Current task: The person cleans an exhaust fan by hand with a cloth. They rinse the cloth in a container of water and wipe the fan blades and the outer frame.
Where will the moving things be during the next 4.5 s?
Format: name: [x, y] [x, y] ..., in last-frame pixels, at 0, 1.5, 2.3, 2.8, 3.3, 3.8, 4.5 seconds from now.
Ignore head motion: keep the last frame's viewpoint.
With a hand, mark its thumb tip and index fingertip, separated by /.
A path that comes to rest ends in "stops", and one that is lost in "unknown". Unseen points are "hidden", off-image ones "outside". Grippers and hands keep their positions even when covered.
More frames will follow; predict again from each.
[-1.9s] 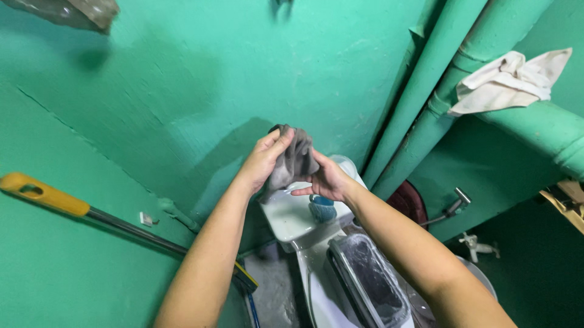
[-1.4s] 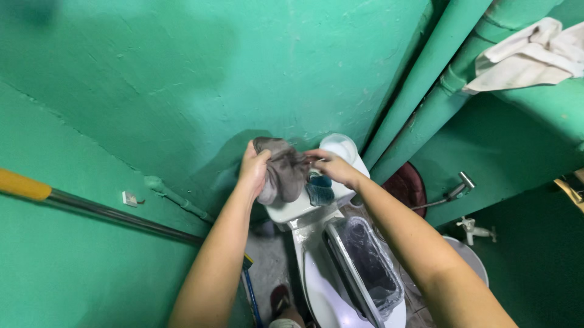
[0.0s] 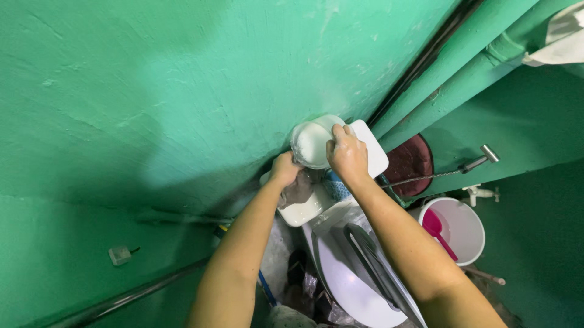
grey cleaning cloth: [297, 189] [286, 139] [226, 165] [213, 166] [220, 173] [273, 170] [280, 177]
clear plastic water container: [315, 143] [342, 173] stops
left hand: [304, 164]/[299, 155] [297, 162]/[275, 123] [229, 156]/[214, 146] [210, 157]/[208, 159] [207, 156]/[207, 156] [254, 163]/[245, 151] [205, 69]/[215, 77]
right hand: [332, 141]/[335, 136] [297, 117]/[291, 120] [229, 177]/[220, 170] [215, 185]/[210, 175] [223, 192]/[222, 154] [289, 131]/[287, 142] [319, 196]/[298, 163]

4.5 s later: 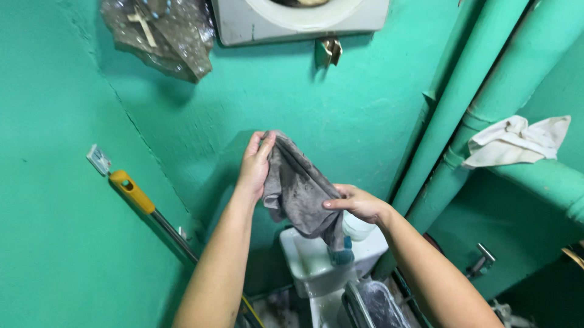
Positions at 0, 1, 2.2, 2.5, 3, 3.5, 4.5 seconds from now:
grey cleaning cloth: [302, 191] [321, 160] outside [323, 31] [320, 26] [329, 29] outside
left hand: [271, 135]/[274, 139] [312, 155]/[306, 140] [296, 22]/outside [295, 15]/outside [297, 21]/outside [301, 13]/outside outside
right hand: [325, 206]/[314, 192] [339, 123]/[327, 120] [331, 4]/outside [316, 17]/[321, 1] [310, 26]/[317, 6] [342, 31]/[339, 9] outside

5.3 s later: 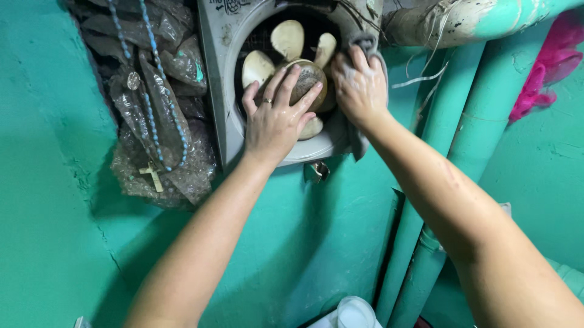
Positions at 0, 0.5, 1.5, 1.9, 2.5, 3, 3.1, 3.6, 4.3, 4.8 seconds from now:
grey cleaning cloth: [361, 87] [356, 110] [338, 28] [322, 15] [353, 67] [343, 56] [348, 76] [333, 32] [322, 26] [324, 33]
left hand: [314, 117]/[321, 87] [312, 116]/[319, 86] [310, 113]/[311, 80] [313, 112]/[310, 80] [249, 62]/[247, 14] [242, 59]/[246, 14] [242, 59]/[245, 13] stops
right hand: [339, 78]/[335, 66] [342, 92]/[337, 79] [342, 36]/[349, 20] [328, 18]/outside [344, 42]/[357, 31] [343, 40]/[344, 36] [349, 46]/[350, 41] [330, 23]/[327, 22] [320, 25]/[324, 15] [311, 25]/[324, 14]

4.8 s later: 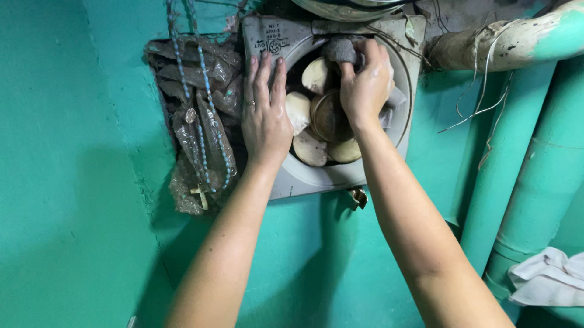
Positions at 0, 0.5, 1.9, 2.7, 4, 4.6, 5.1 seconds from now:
grey cleaning cloth: [358, 66] [322, 78] [300, 80] [336, 53] [338, 55] [305, 106] [306, 61]
left hand: [276, 95]/[281, 58] [275, 94]/[277, 58] [297, 97]/[272, 59] [306, 102]/[273, 61] [290, 101]/[270, 59] [295, 115]/[270, 61] [296, 112]/[267, 60]
right hand: [345, 59]/[358, 49] [308, 78]/[319, 53] [303, 76]/[308, 64] [339, 48]/[341, 41] [340, 47]/[345, 34] [277, 121]/[279, 96] [319, 57]/[322, 39]

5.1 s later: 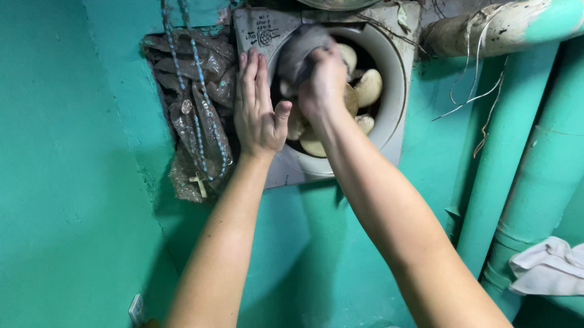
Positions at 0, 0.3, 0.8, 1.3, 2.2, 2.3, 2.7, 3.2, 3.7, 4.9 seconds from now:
grey cleaning cloth: [303, 55] [361, 52] [295, 67] [297, 133] [308, 150] [329, 152] [296, 142] [352, 150] [397, 128] [391, 64]
cream fan blades with brown hub: [334, 100] [323, 104] [336, 105] [337, 105] [336, 105] [334, 104] [333, 102] [332, 108] stops
left hand: [289, 105]/[262, 54] [293, 101]/[264, 55] [287, 105]/[263, 57] [275, 105]/[265, 55] [269, 101]/[265, 58] [277, 93]/[264, 59] [273, 90]/[263, 56] [272, 88]/[262, 58] stops
right hand: [315, 50]/[318, 32] [368, 50]/[367, 37] [291, 70]/[293, 44] [301, 150]/[283, 131] [312, 159]/[295, 147] [329, 165]/[319, 159] [298, 154]/[283, 134] [355, 160]/[355, 155] [366, 141]/[373, 141] [378, 58]/[376, 56]

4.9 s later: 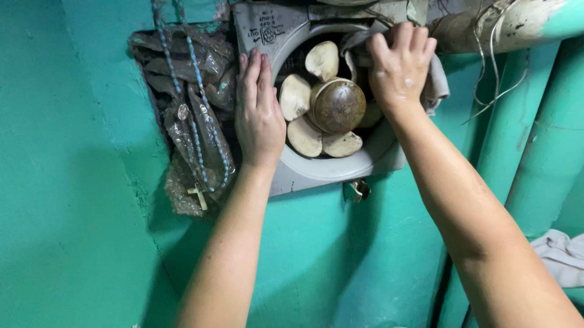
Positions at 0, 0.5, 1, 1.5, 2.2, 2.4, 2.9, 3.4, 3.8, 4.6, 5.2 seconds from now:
grey cleaning cloth: [397, 59] [402, 56] [407, 72] [414, 111] [400, 65] [404, 113] [404, 136] [406, 87] [415, 79] [421, 60] [397, 68]
left hand: [272, 83]/[264, 53] [274, 84]/[265, 53] [272, 82]/[265, 53] [273, 86]/[265, 53] [271, 87]/[263, 54] [270, 86]/[262, 54] [273, 85]/[265, 53] [271, 84]/[265, 50] [274, 87]/[269, 53] [278, 59]/[266, 41] [268, 64]/[279, 14]
right hand: [384, 53]/[382, 51] [397, 58]/[399, 47] [397, 63]/[402, 54] [397, 118]/[422, 101] [392, 77]/[413, 53] [394, 118]/[419, 102] [409, 130]/[424, 118] [405, 86]/[427, 55] [416, 75]/[423, 41] [435, 51]/[449, 16] [407, 21]/outside

